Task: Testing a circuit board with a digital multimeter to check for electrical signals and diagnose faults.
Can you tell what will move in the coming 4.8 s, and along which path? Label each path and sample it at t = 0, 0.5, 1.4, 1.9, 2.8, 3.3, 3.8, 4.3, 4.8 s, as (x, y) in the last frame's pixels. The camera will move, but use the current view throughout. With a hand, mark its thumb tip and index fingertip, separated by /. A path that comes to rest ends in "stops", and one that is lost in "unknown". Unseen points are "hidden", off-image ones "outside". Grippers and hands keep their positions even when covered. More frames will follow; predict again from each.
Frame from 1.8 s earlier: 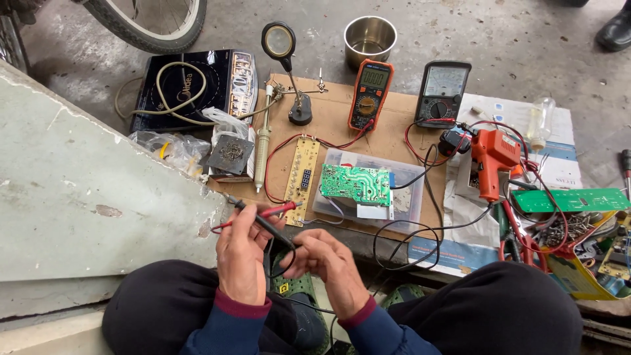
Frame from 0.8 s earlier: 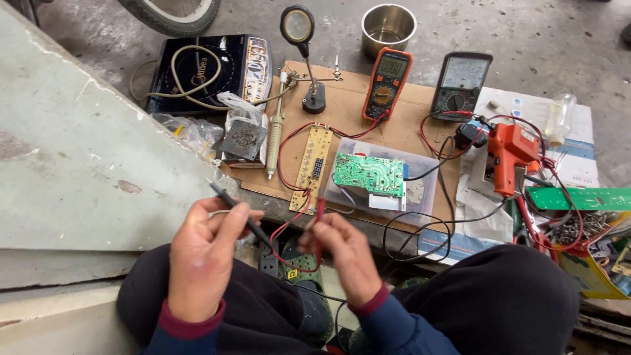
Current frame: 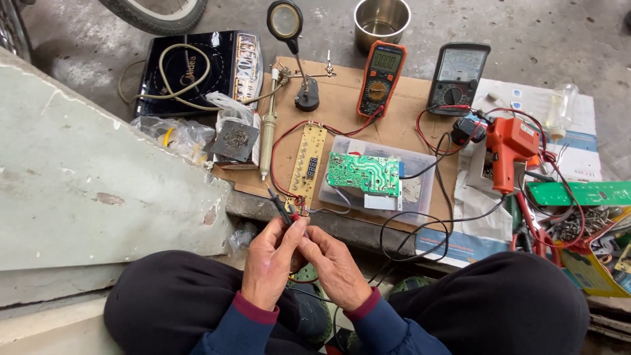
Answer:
green circuit board with heatsink: (365, 175) (365, 175) (365, 175) (365, 175) (371, 170) (371, 169) (376, 170) (389, 162) (381, 163)
red multimeter probe: (295, 217) (299, 214) (303, 216) (319, 208) (420, 204) (412, 201) (427, 199) (456, 190) (436, 186)
black multimeter probe: (281, 209) (285, 210) (290, 217) (305, 208) (427, 207) (421, 205) (438, 204) (467, 198) (445, 192)
black power plug with cord: hidden hidden (285, 266) (279, 242) hidden hidden hidden hidden hidden
left hand: (300, 227)/(307, 226) (192, 196)/(211, 199) (289, 273)/(284, 265) (288, 247)/(279, 241) (340, 186)/(335, 144) (342, 186)/(336, 151) (369, 195)/(340, 166) (381, 184)/(347, 166) (381, 199)/(347, 170)
right hand: (301, 241)/(287, 240) (302, 228)/(297, 233) (304, 227)/(307, 227) (310, 229)/(308, 224) (410, 208)/(402, 216) (406, 202)/(391, 206) (420, 197)/(413, 196) (447, 189)/(442, 183) (427, 189)/(422, 183)

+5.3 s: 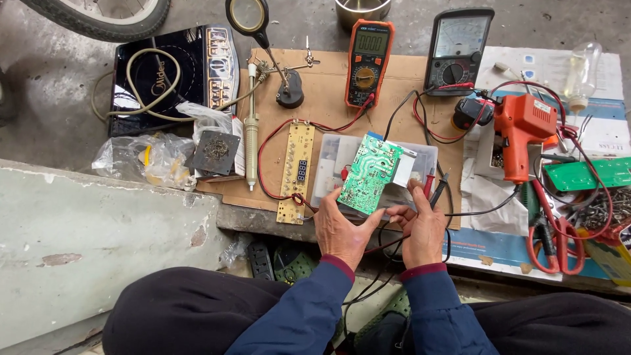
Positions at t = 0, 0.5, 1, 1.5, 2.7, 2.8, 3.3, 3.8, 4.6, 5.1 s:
green circuit board with heatsink: (372, 175) (373, 175) (375, 174) (375, 174) (375, 172) (375, 172) (377, 171) (378, 171) (391, 173) (396, 162)
red multimeter probe: (428, 186) (426, 187) (423, 191) (422, 191) (422, 192) (422, 192) (420, 193) (421, 193) (453, 195) (473, 200)
black multimeter probe: (437, 193) (436, 193) (435, 195) (433, 196) (432, 196) (432, 196) (431, 199) (430, 198) (464, 202) (487, 208)
left hand: (386, 215)/(341, 189) (384, 219)/(343, 189) (381, 220)/(343, 188) (381, 218)/(343, 187) (378, 219)/(342, 185) (377, 219)/(342, 185) (374, 218)/(342, 183) (373, 218)/(344, 182) (393, 213)/(355, 179) (360, 181)/(359, 196)
right hand: (418, 192)/(414, 184) (416, 194)/(412, 187) (414, 198)/(410, 192) (414, 198)/(411, 192) (413, 199)/(409, 193) (413, 199)/(409, 192) (412, 200)/(408, 193) (412, 200)/(407, 193) (443, 198)/(437, 192) (466, 203)/(451, 188)

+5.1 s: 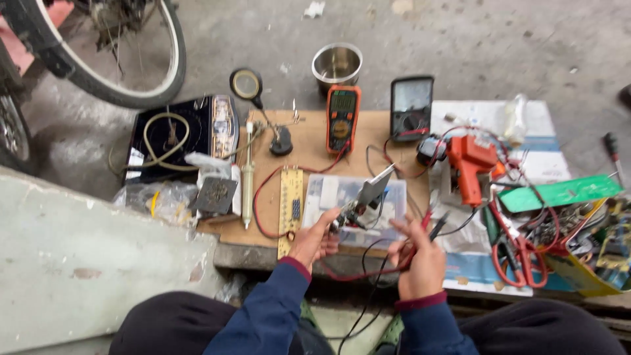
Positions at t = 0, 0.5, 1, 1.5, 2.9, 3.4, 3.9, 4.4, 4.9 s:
green circuit board with heatsink: (364, 198) (356, 194) (358, 205) (335, 192) stops
red multimeter probe: (424, 223) (392, 234) (381, 238) (319, 198) (393, 244) (399, 232) (387, 236) (345, 239) (358, 238)
black multimeter probe: (436, 229) (400, 240) (391, 241) hidden (402, 233) (408, 231) (396, 233) (354, 235) (369, 239)
left hand: (333, 213)/(335, 229) (322, 204)/(355, 228) (333, 211)/(344, 226) (287, 190)/(289, 162) (232, 291)/(234, 282) (269, 309)/(274, 297) (283, 293)/(282, 275) (257, 333)/(249, 308) (259, 325)/(258, 319)
right hand: (418, 225)/(407, 215) (386, 238)/(378, 236) (371, 226)/(364, 219) (321, 215)/(311, 212) (397, 237)/(389, 232) (401, 229)/(396, 222) (389, 236)/(385, 230) (351, 245)/(346, 243) (362, 249)/(356, 244)

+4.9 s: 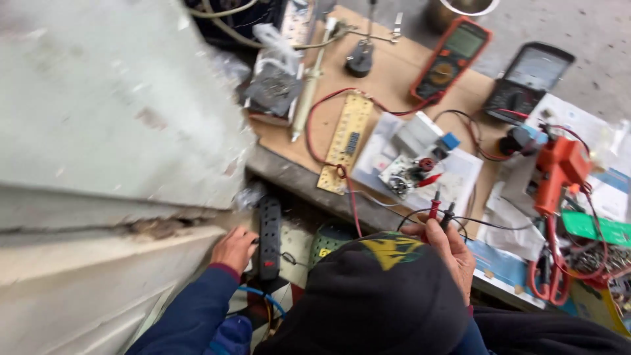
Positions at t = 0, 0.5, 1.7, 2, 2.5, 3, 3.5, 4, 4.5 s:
red multimeter probe: (432, 213) (426, 236) (366, 231) (366, 232) (398, 217) (397, 225) (400, 227) (405, 224) (397, 224)
black multimeter probe: (446, 220) (438, 237) (375, 239) (377, 240) (408, 223) (408, 231) (412, 232) (416, 227) (407, 226)
black power plug with cord: (253, 241) (246, 249) (251, 233) (248, 232) (250, 240) (258, 237) (267, 219) (268, 217) (268, 231)
left hand: (254, 245)/(255, 239) (255, 252)/(250, 243) (259, 239)/(255, 229) (255, 236)/(251, 225) (258, 243)/(255, 234) (263, 240)/(262, 231) (269, 224)/(270, 217) (271, 224)/(270, 217) (267, 238)/(268, 232)
right hand: (435, 226)/(422, 217) (434, 236)/(420, 228) (372, 244)/(360, 243) (372, 246)/(360, 250) (401, 231)/(394, 225) (401, 238)/(396, 230) (402, 240)/(395, 236) (405, 243)/(399, 238) (391, 266)/(384, 258)

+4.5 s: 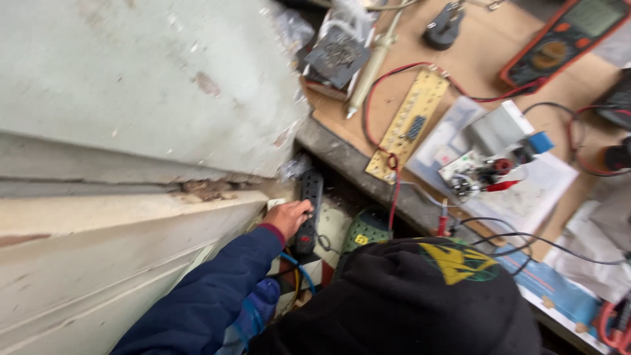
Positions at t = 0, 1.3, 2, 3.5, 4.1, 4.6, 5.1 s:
red multimeter probe: (442, 226) (440, 198) (429, 181) (447, 177) (527, 237) (529, 238) (518, 219)
black multimeter probe: (454, 230) (454, 230) (418, 202) (393, 162) (365, 127) (366, 136) (405, 142)
left hand: (306, 217)/(308, 212) (445, 221)/(495, 219) (407, 197)/(445, 188) (378, 158)/(401, 139) (392, 133)/(390, 118) (378, 146)/(379, 125) (412, 153)/(412, 139)
right hand: (429, 268)/(422, 258) (430, 226)/(441, 215) (411, 210)/(413, 193) (422, 192)/(448, 164) (531, 236)/(552, 234) (514, 243)/(538, 229) (526, 229)/(522, 217)

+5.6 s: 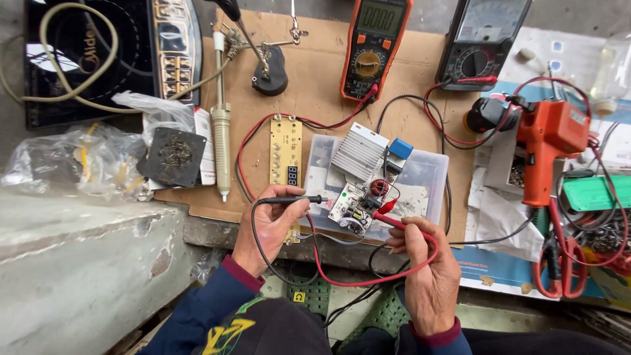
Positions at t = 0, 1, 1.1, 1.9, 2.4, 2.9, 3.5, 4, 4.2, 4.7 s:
red multimeter probe: (392, 222) (382, 227) (380, 226) (378, 227) (373, 225) (368, 225) (367, 227) (379, 232) (378, 233) (369, 236)
black multimeter probe: (296, 199) (316, 207) (317, 208) (319, 211) (318, 211) (317, 212) (318, 213) (315, 218) stops
left hand: (304, 209)/(302, 196) (326, 216)/(324, 205) (327, 219)/(326, 206) (327, 220)/(324, 211) (326, 220)/(324, 212) (326, 222)/(323, 213) (325, 222)/(322, 214) (321, 228)/(318, 219) stops
right hand: (411, 231)/(404, 220) (392, 240)/(392, 228) (391, 241)/(390, 228) (390, 243)/(389, 232) (382, 244)/(383, 230) (378, 246)/(378, 231) (374, 248)/(374, 233) (391, 251)/(392, 238) (389, 251)/(390, 238) (380, 257)/(380, 242)

